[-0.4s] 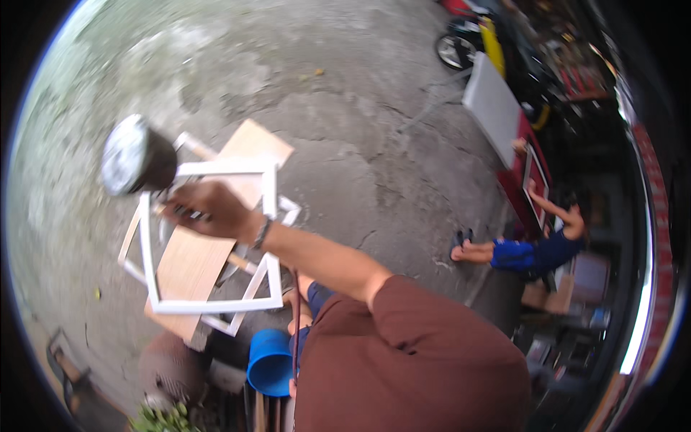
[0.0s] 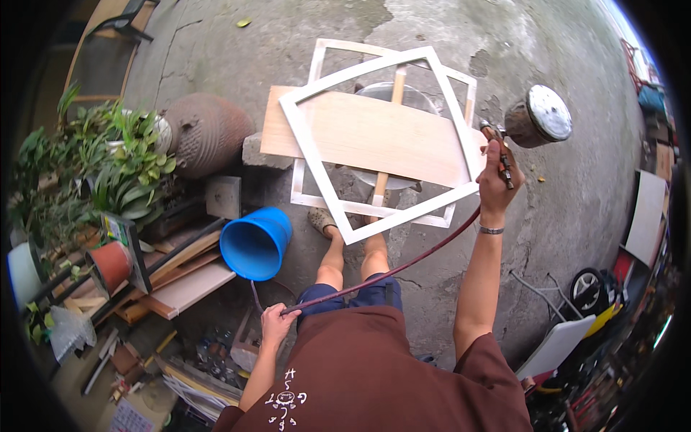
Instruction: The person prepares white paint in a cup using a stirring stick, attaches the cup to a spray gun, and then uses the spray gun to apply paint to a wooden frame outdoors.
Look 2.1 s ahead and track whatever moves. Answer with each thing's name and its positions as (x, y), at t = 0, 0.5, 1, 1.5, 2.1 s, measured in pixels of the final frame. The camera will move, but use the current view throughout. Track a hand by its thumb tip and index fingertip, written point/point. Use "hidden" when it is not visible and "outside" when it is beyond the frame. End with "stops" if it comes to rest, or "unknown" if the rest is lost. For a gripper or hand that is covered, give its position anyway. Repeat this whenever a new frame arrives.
spray gun with metal paint cup: (523, 127) (403, 109) (337, 115) (404, 87) (493, 85)
dark red air hose: (383, 275) (339, 269) (319, 276) (350, 250) (400, 224)
left hand: (301, 310)/(283, 318) (290, 337)/(275, 348) (280, 339)/(266, 349) (297, 328)/(280, 338) (317, 310)/(301, 321)
right hand: (493, 142)/(493, 131) (382, 129)/(384, 124) (323, 140)/(328, 142) (385, 105)/(388, 103) (470, 94)/(468, 92)

